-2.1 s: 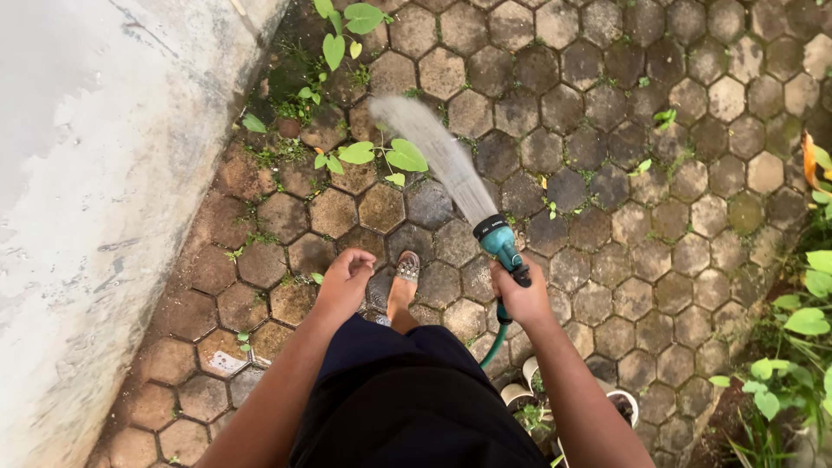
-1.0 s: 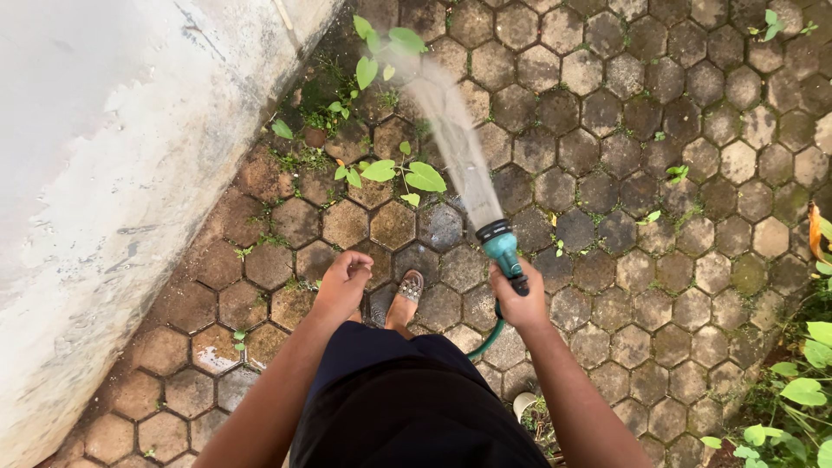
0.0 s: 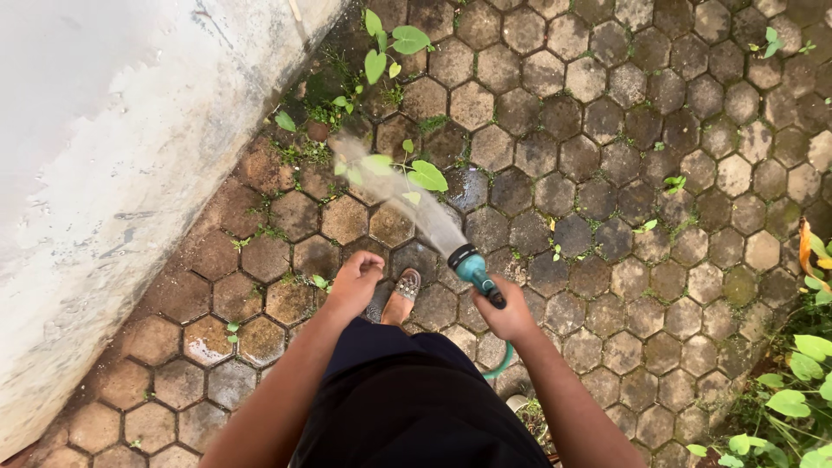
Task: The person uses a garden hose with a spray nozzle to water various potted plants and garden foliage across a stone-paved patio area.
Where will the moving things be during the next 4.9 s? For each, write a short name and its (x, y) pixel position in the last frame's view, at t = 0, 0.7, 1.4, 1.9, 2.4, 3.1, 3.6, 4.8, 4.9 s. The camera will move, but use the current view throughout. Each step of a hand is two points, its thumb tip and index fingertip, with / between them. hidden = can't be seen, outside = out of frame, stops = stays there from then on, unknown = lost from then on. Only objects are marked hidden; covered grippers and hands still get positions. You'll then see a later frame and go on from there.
teal spray nozzle on garden hose: (474, 273) (427, 279) (428, 273) (446, 266) (454, 282) (531, 235) (528, 232) (593, 292) (602, 281)
left hand: (379, 267)/(381, 263) (359, 216)/(353, 216) (370, 199)/(367, 196) (385, 205)/(373, 197) (400, 252)/(395, 242) (511, 305)/(509, 243) (529, 265)/(531, 251) (586, 313)/(572, 310) (598, 306)/(583, 302)
right hand: (474, 297)/(477, 295) (434, 303)/(437, 301) (433, 299)/(435, 294) (451, 295)/(451, 296) (460, 306)/(465, 306) (513, 248)/(514, 249) (514, 263)/(519, 242) (645, 284)/(638, 282) (637, 297)/(606, 301)

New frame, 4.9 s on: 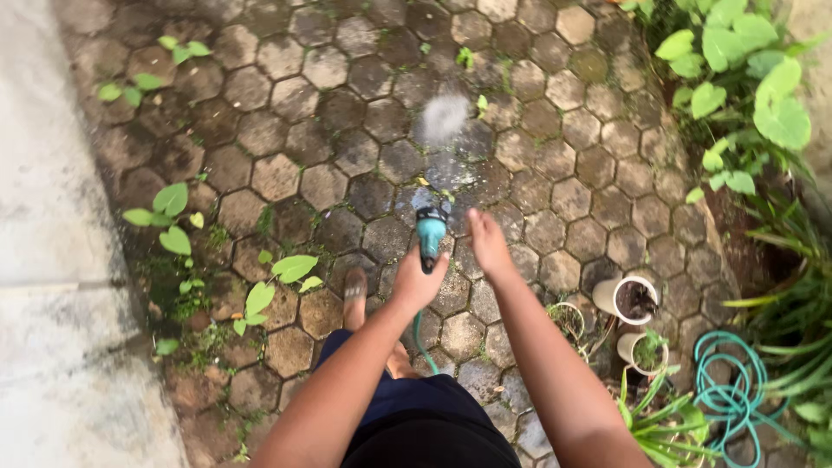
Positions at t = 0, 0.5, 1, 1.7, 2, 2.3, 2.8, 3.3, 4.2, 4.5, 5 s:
teal spray nozzle on garden hose: (430, 235) (474, 147) (491, 21) (373, 12) (368, 14) (367, 13) (357, 7) (309, 19) (286, 38) (268, 56) (284, 45)
left hand: (446, 257)/(437, 263) (477, 170)/(479, 165) (513, 38)/(502, 38) (344, 50)/(341, 70) (302, 60)/(301, 78) (289, 56)/(288, 70) (275, 68)/(275, 78) (217, 71)/(218, 75) (179, 112)/(187, 116) stops
right hand: (471, 211)/(466, 228) (467, 178)/(477, 159) (473, 55)/(493, 36) (382, 29)/(384, 19) (375, 30)/(381, 30) (373, 27)/(380, 29) (359, 20)/(364, 25) (312, 35)/(316, 36) (290, 57)/(297, 61) (274, 70)/(284, 72) (287, 60)/(298, 65)

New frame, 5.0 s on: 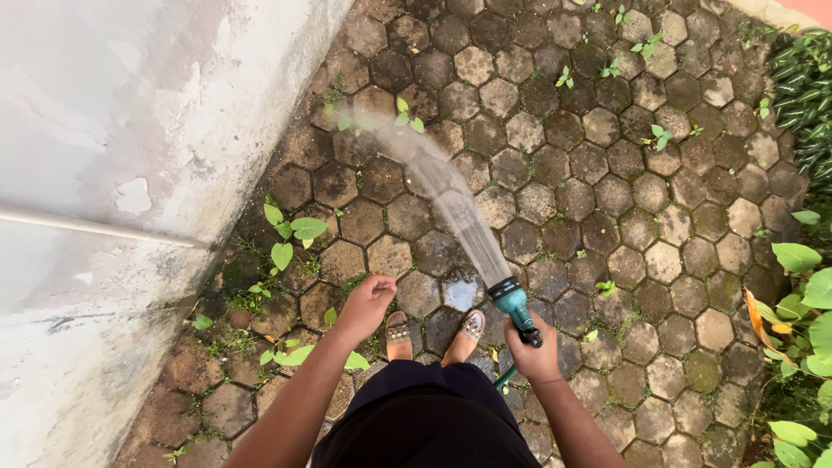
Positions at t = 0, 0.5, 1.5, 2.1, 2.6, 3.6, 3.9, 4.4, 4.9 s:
teal spray nozzle on garden hose: (515, 307) (538, 308) (547, 331) (499, 336) (539, 327) (565, 350) (620, 392) (663, 420) (682, 413)
left hand: (394, 288)/(394, 282) (405, 286)/(405, 279) (432, 286)/(431, 281) (433, 294)/(432, 287) (426, 293)/(424, 288) (438, 298)/(439, 294) (464, 296)/(467, 290) (536, 286)/(538, 281) (617, 304)/(614, 301)
right hand: (509, 323)/(512, 329) (528, 327)/(529, 331) (542, 349)/(544, 347) (500, 356)/(506, 354) (533, 345)/(534, 345) (554, 371)/(559, 370) (604, 404)/(611, 412) (651, 431)/(649, 438) (673, 427)/(671, 431)

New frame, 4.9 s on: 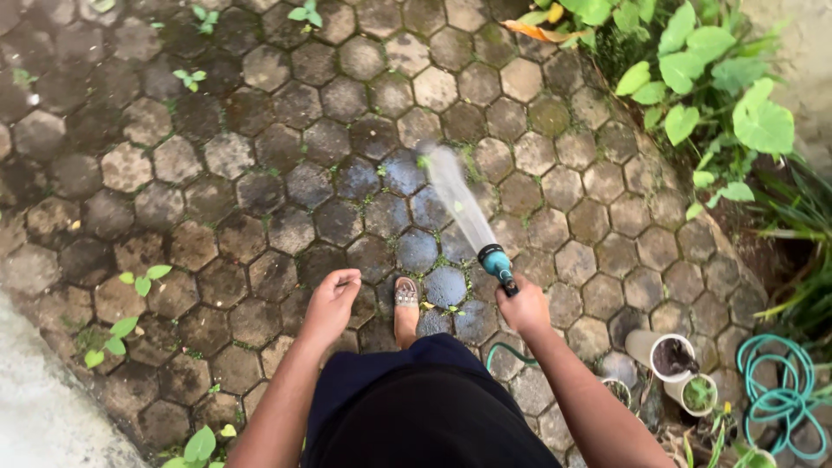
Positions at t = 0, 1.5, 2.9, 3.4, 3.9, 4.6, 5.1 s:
teal spray nozzle on garden hose: (498, 266) (459, 279) (407, 174) (401, 88) (406, 87) (347, 134) (307, 127)
left hand: (358, 283)/(359, 275) (341, 163)/(347, 161) (324, 193)/(327, 191) (294, 226)/(298, 221) (295, 226)/(299, 221) (299, 237)/(302, 233) (244, 272)/(249, 268)
right hand: (500, 289)/(507, 286) (446, 295)/(457, 305) (403, 198)/(406, 197) (400, 116)/(409, 120) (404, 116)/(411, 122) (352, 163)/(353, 160) (311, 150)/(319, 153)

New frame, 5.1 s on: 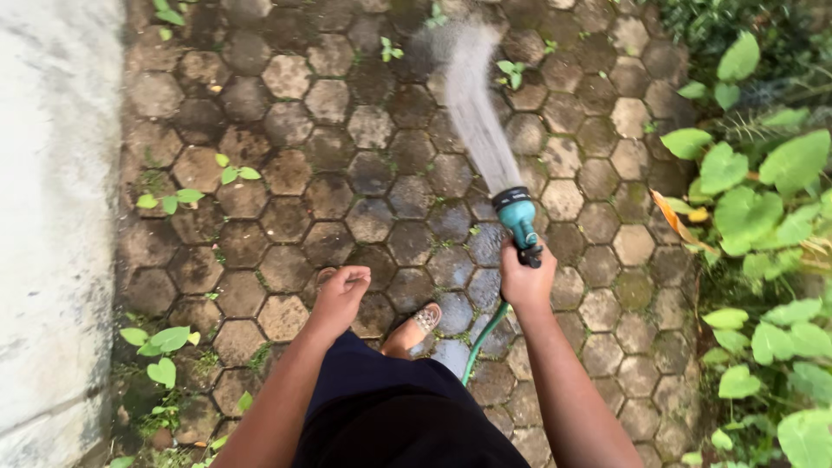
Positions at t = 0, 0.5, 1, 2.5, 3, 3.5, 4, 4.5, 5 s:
teal spray nozzle on garden hose: (519, 221) (459, 201) (324, 251) (280, 275) (338, 253) (487, 300) outside outside outside
left hand: (367, 275)/(368, 270) (303, 260)/(306, 256) (242, 267)/(248, 263) (233, 254)/(240, 249) (318, 190)/(322, 189) (470, 205)/(474, 207) (536, 243)/(536, 236) (580, 269)/(581, 260) (622, 285)/(624, 279)
right hand: (507, 240)/(510, 246) (455, 225)/(452, 230) (329, 275)/(335, 266) (286, 295)/(291, 294) (338, 278)/(346, 276) (472, 327)/(480, 325) outside outside outside

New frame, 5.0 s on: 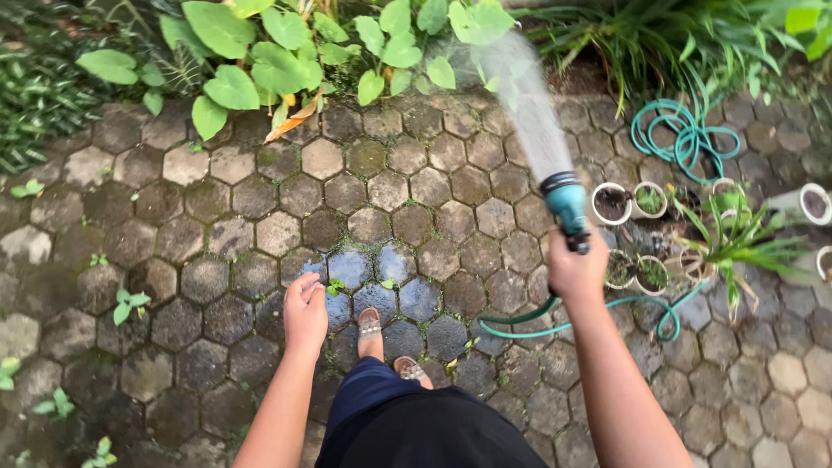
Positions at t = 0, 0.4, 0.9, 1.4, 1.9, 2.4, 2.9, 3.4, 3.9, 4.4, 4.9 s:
teal spray nozzle on garden hose: (567, 207) (490, 255) (539, 309) (599, 320) (618, 351) (631, 361) (630, 352) (561, 313) (565, 303) (617, 194) (588, 135)
left hand: (319, 287)/(315, 279) (300, 252)/(299, 244) (357, 234)/(359, 228) (389, 233)/(391, 228) (443, 245)/(445, 239) (469, 256)/(468, 251) (474, 278)/(473, 271) (469, 288)/(466, 279) (463, 291)/(460, 280) (457, 286)/(454, 277) (412, 269)/(410, 261)
right hand: (555, 231)/(559, 232) (487, 276)/(493, 274) (531, 327)/(536, 328) (583, 332)/(585, 338) (601, 365)/(603, 367) (621, 378)/(622, 379) (620, 371)/(620, 370) (566, 335)/(570, 332) (568, 324)/(568, 321) (607, 218)/(611, 225) (573, 160)/(576, 165)

